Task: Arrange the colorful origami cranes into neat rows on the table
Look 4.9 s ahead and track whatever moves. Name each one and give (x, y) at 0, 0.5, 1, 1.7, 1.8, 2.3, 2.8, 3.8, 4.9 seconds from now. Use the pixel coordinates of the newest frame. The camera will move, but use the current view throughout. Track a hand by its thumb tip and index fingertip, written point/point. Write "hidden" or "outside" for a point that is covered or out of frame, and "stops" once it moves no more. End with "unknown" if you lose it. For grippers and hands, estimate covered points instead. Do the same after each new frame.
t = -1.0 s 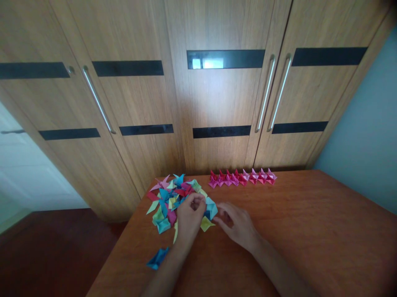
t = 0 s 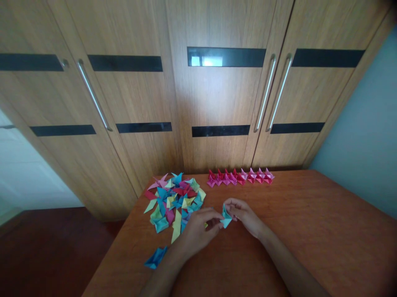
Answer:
light blue origami crane: (226, 219) (221, 191) (219, 189) (216, 187) stops
light blue origami crane: (161, 224) (161, 224) (161, 224) (161, 224) (161, 224) (161, 224) (165, 228) (197, 211) (228, 197)
left hand: (220, 225)/(226, 223) (219, 191)/(220, 194) (217, 190)/(217, 191) (210, 188)/(211, 186) (199, 191)/(202, 189) (151, 228)/(157, 217) (158, 232)/(162, 227) (189, 216)/(192, 216) (226, 202)/(230, 202)
right hand: (227, 206)/(226, 211) (235, 200)/(232, 202) (235, 200)/(231, 202) (234, 201)/(231, 203) (234, 202)/(231, 204) (234, 203)/(231, 205) (234, 204)/(231, 206) (224, 209)/(221, 208) (239, 197)/(236, 196)

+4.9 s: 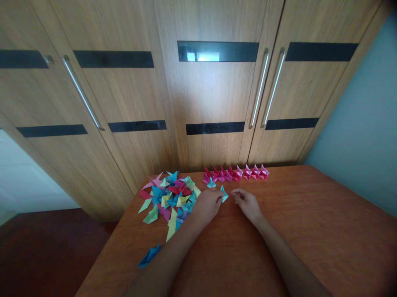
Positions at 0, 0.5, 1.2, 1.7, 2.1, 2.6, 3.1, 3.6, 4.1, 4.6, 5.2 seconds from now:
light blue origami crane: (223, 195) (222, 187) (222, 185) stops
light blue origami crane: hidden hidden hidden hidden hidden hidden hidden (186, 212) (205, 204) (216, 213) (233, 191)
blue origami crane: (150, 257) (150, 257) (150, 257) (150, 257) (150, 255) hidden hidden hidden (151, 234) stops
left hand: (221, 199)/(225, 200) (220, 187)/(220, 189) (221, 187)/(222, 188) (168, 225)/(170, 214) (152, 261)/(159, 243) (179, 213)/(184, 207) (184, 208)/(190, 208) (179, 212)/(189, 211) (196, 209)/(200, 204) (210, 217)/(214, 214) (232, 194)/(234, 196)
right hand: (234, 194)/(231, 194) (234, 197)/(230, 195) (234, 197)/(229, 196) (232, 202)/(228, 201) (232, 202)/(229, 202) (232, 202)/(228, 203) (232, 202)/(228, 202) (232, 202)/(228, 203) (223, 203)/(220, 200) (223, 206)/(222, 210) (244, 191)/(241, 192)

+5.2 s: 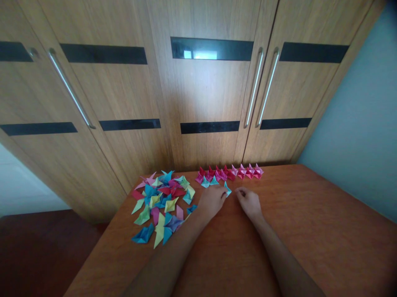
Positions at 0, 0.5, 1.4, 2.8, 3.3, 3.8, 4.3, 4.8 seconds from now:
light blue origami crane: (227, 191) (225, 183) stops
light blue origami crane: (187, 198) (187, 198) hidden (185, 198) (188, 199) (212, 210) (214, 207) (230, 190)
left hand: (225, 194)/(228, 196) (224, 185)/(225, 187) (202, 189)/(205, 187) (181, 200)/(183, 200) (181, 204)/(184, 203) (202, 212)/(207, 211) (206, 210)/(210, 207) (225, 194)/(228, 194)
right hand: (238, 191)/(235, 192) (236, 192)/(234, 193) (234, 194)/(232, 196) (225, 203)/(221, 205) (224, 203)/(220, 205) (219, 200)/(214, 202) (220, 199)/(220, 204) (243, 188)/(240, 189)

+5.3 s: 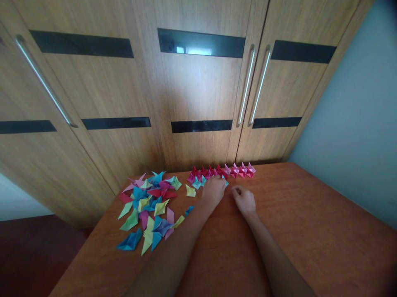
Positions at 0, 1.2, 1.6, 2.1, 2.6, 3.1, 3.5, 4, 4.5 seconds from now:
blue origami crane: (189, 211) (189, 211) (189, 211) (189, 211) (189, 211) (181, 222) (184, 217) (232, 180) (232, 183)
yellow origami crane: (190, 191) (187, 189) (179, 198) (177, 208) stops
left hand: (224, 185)/(225, 187) (201, 207)/(199, 197) (189, 220)/(190, 212) (179, 227)/(185, 216) (123, 245)/(130, 235) (130, 253)/(141, 237) (133, 248)/(140, 234) (170, 243)/(179, 237) (173, 260)/(185, 261)
right hand: (234, 189)/(231, 191) (231, 191)/(230, 192) (226, 188)/(228, 187) (224, 187)/(226, 188) (220, 195)/(221, 199) (193, 224)/(188, 221) (194, 215)/(192, 218) (237, 184)/(237, 183) (235, 184)/(238, 185)

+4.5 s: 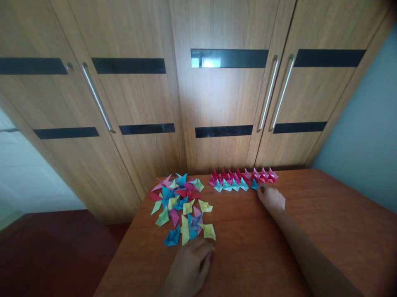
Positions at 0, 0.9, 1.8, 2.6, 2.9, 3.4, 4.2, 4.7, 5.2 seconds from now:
blue origami crane: (173, 238) (172, 235) (170, 220) (223, 218) (239, 199) (270, 191) (264, 185) stops
left hand: (207, 254)/(218, 256) (179, 227)/(184, 220) (162, 224)/(162, 218) (217, 217)/(223, 212) (218, 221)/(224, 212) (237, 249)/(249, 246) (239, 251)/(250, 247) (237, 250)/(248, 245) (192, 218)/(196, 213)
right hand: (259, 188)/(261, 189) (254, 198)/(255, 201) (249, 201)/(249, 205) (230, 219)/(229, 219) (246, 201)/(247, 204) (275, 194)/(276, 195) (266, 189)/(269, 189) (267, 189)/(270, 190) (258, 200)/(258, 203)

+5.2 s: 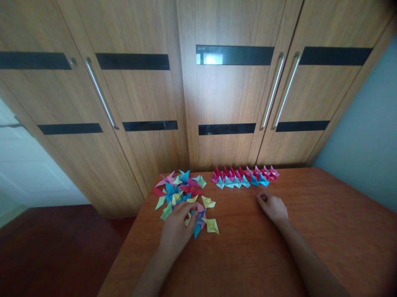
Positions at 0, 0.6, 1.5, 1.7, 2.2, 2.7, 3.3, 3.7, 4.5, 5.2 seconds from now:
blue origami crane: hidden hidden hidden hidden (165, 199) (228, 207) (225, 213) (264, 183) (275, 184) (273, 181)
left hand: (196, 213)/(200, 208) (180, 207)/(183, 200) (182, 206)/(183, 204) (180, 206)/(181, 209) (172, 198)/(171, 197) (220, 212)/(227, 210) (216, 217)/(224, 209) (218, 220)/(226, 216) (218, 220)/(227, 217) (222, 227)/(231, 222)
right hand: (259, 197)/(259, 199) (259, 197)/(259, 200) (259, 197)/(258, 199) (259, 197)/(258, 199) (256, 195)/(255, 197) (237, 209)/(233, 205) (231, 211)/(234, 216) (267, 186)/(267, 188) (278, 188)/(281, 190) (274, 186)/(278, 187)

